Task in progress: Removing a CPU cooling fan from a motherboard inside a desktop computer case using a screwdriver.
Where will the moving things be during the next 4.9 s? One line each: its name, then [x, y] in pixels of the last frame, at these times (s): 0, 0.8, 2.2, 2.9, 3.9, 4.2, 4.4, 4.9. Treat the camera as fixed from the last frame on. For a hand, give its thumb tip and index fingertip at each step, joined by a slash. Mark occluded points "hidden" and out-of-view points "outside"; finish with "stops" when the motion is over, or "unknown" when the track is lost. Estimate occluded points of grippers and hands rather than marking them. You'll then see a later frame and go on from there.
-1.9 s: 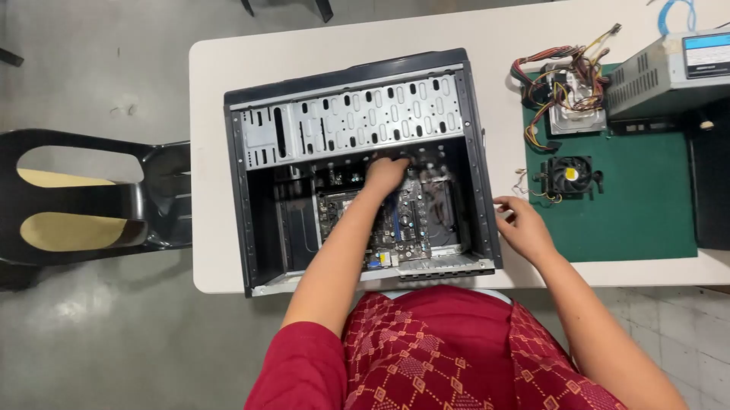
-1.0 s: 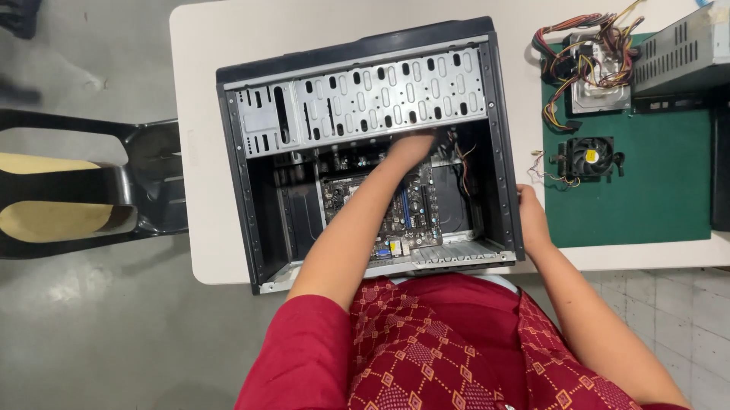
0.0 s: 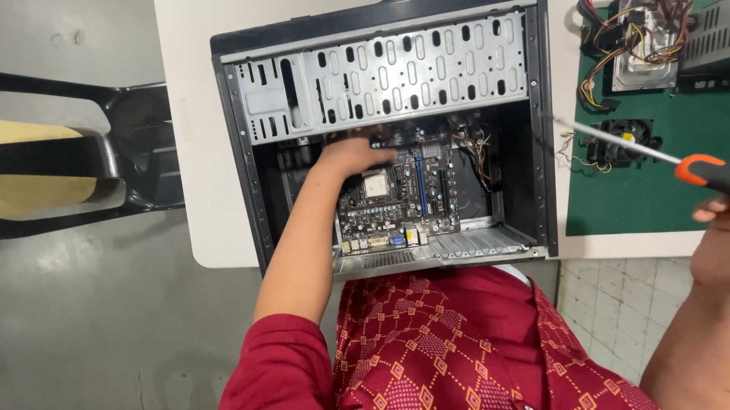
black and orange screwdriver: [688, 169] [522, 233] [514, 230] [497, 238] [498, 231] stops
left hand: [398, 156]/[383, 141] [397, 152]/[411, 141] [450, 198]/[455, 203] [478, 237]/[499, 240] [491, 245]/[493, 232] [491, 241]/[492, 233] [484, 242]/[487, 238] [488, 241]/[489, 229]
right hand: outside [532, 237]/[541, 223] [523, 232]/[531, 222] [514, 267]/[506, 272] [499, 254]/[500, 231] [490, 249]/[492, 223] [494, 254]/[488, 227] [494, 248]/[496, 228]

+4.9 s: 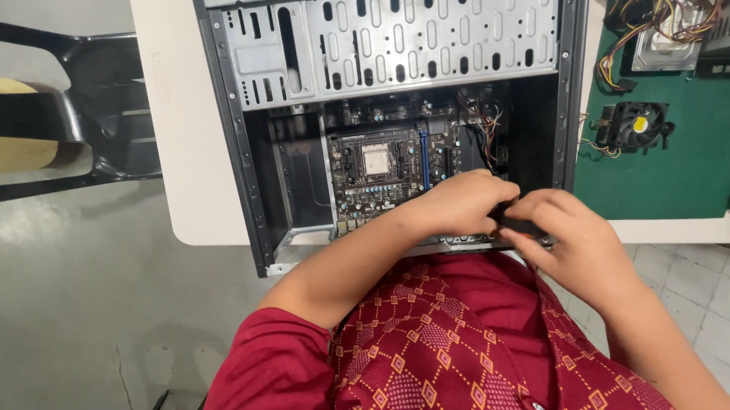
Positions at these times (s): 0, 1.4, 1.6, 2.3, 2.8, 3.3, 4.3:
left hand: [498, 229]/[500, 217] [497, 229]/[507, 212] [499, 229]/[515, 214] [501, 235]/[510, 221] [500, 229]/[508, 208] stops
right hand: [507, 239]/[511, 217] [517, 240]/[514, 216] [527, 238]/[517, 213] [515, 242]/[513, 221] [508, 234]/[527, 203] [516, 232]/[517, 206] [515, 235]/[525, 204]

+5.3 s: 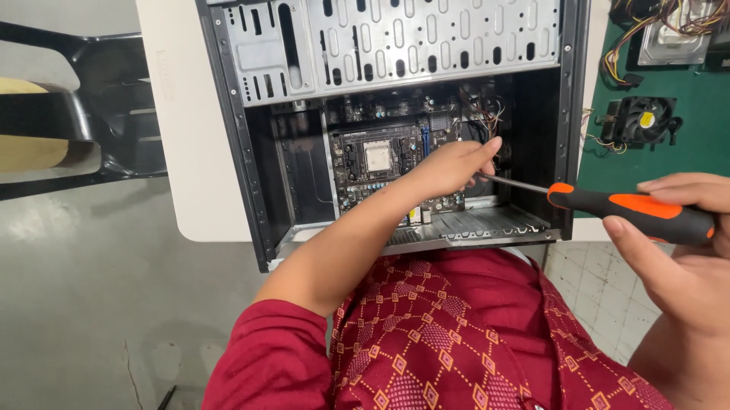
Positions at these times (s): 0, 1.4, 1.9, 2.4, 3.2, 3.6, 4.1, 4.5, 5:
black and orange screwdriver: [582, 199] [498, 197] [498, 197] [491, 203] [469, 202] [471, 212] [479, 209] [480, 208] [475, 206]
left hand: [498, 139]/[491, 172] [472, 205]/[478, 201] [472, 205]/[476, 204] [475, 214]/[482, 203] [469, 224]/[470, 215] [470, 233]/[472, 218] [473, 228]/[469, 210] [478, 227]/[474, 207] [477, 226]/[474, 216]
right hand: [612, 219]/[661, 198] [504, 203]/[515, 180] [504, 199]/[516, 180] [497, 211]/[501, 196] [503, 226]/[478, 229] [492, 232]/[481, 228] [486, 241]/[476, 218] [485, 232]/[487, 196] [490, 233]/[481, 212]

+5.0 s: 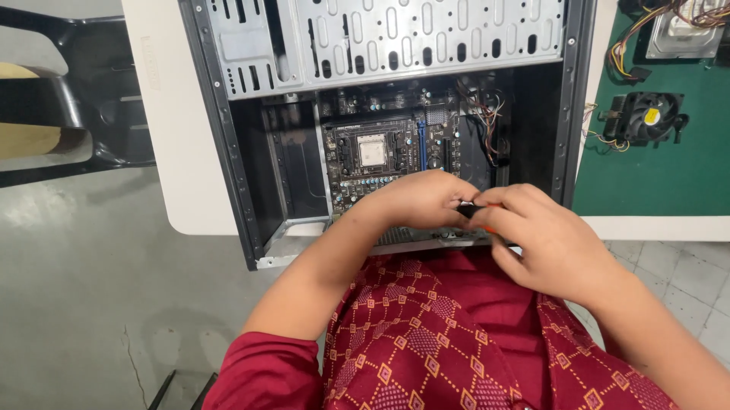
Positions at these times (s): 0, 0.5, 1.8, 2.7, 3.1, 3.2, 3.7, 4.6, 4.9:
black and orange screwdriver: [469, 210] [480, 208] [479, 205] [562, 196] [566, 200] [537, 203] [404, 211] [348, 192] [350, 190]
left hand: [471, 230]/[469, 219] [470, 228]/[478, 203] [481, 223]/[469, 199] [453, 129]/[447, 173] [384, 114]/[387, 147] [371, 128]/[378, 156] [356, 193]/[359, 193] [340, 211]/[341, 186] [342, 212]/[340, 185]
right hand: [484, 238]/[475, 217] [483, 231]/[487, 199] [487, 226]/[485, 197] [610, 228]/[655, 195] [625, 235]/[671, 200] [579, 230]/[627, 199] [414, 222]/[417, 198] [348, 195]/[340, 169] [348, 194]/[342, 168]

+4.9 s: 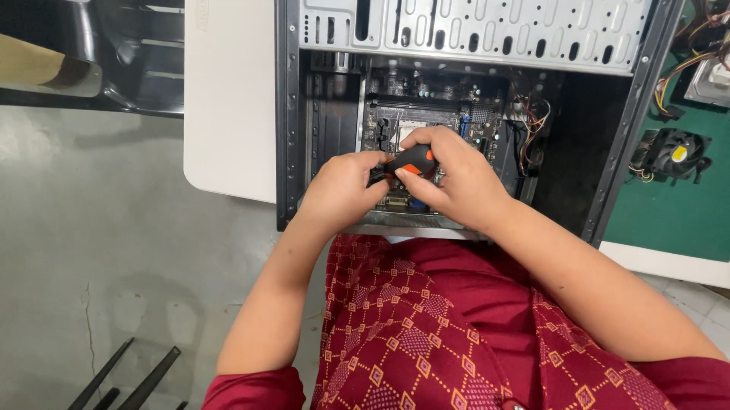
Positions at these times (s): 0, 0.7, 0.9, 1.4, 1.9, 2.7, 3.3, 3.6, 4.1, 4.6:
black and orange screwdriver: [404, 165] [385, 185] [368, 192] [360, 189] [364, 187] [358, 193] [362, 191] [366, 193] [373, 187] [365, 188]
left hand: [389, 186]/[389, 160] [380, 197]/[384, 176] [381, 199]/[382, 192] [374, 199]/[371, 195] [364, 194]/[377, 179] [368, 206]/[375, 187] [364, 208]/[370, 196] [369, 205]/[372, 191] [375, 204]/[373, 182] [374, 203]/[377, 187]
right hand: [405, 168]/[405, 140] [387, 195]/[382, 176] [395, 198]/[383, 205] [393, 205]/[367, 209] [388, 214]/[367, 201] [379, 219]/[369, 200] [390, 213]/[373, 187] [387, 209]/[374, 191] [380, 209]/[372, 182] [385, 206]/[376, 201]

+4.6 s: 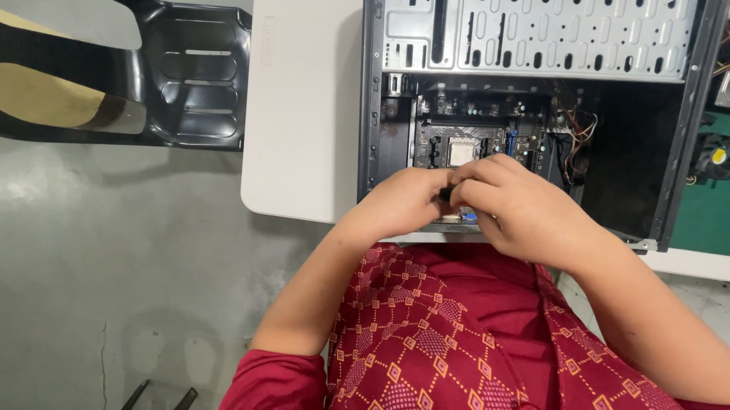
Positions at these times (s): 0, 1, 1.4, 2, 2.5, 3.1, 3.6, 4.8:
right hand: [470, 208]/[463, 204] [468, 204]/[455, 182] [467, 210]/[459, 182] [457, 207]/[455, 179] [458, 200]/[454, 177] [457, 202]/[453, 178] [456, 201]/[453, 178] [461, 208]/[454, 177]

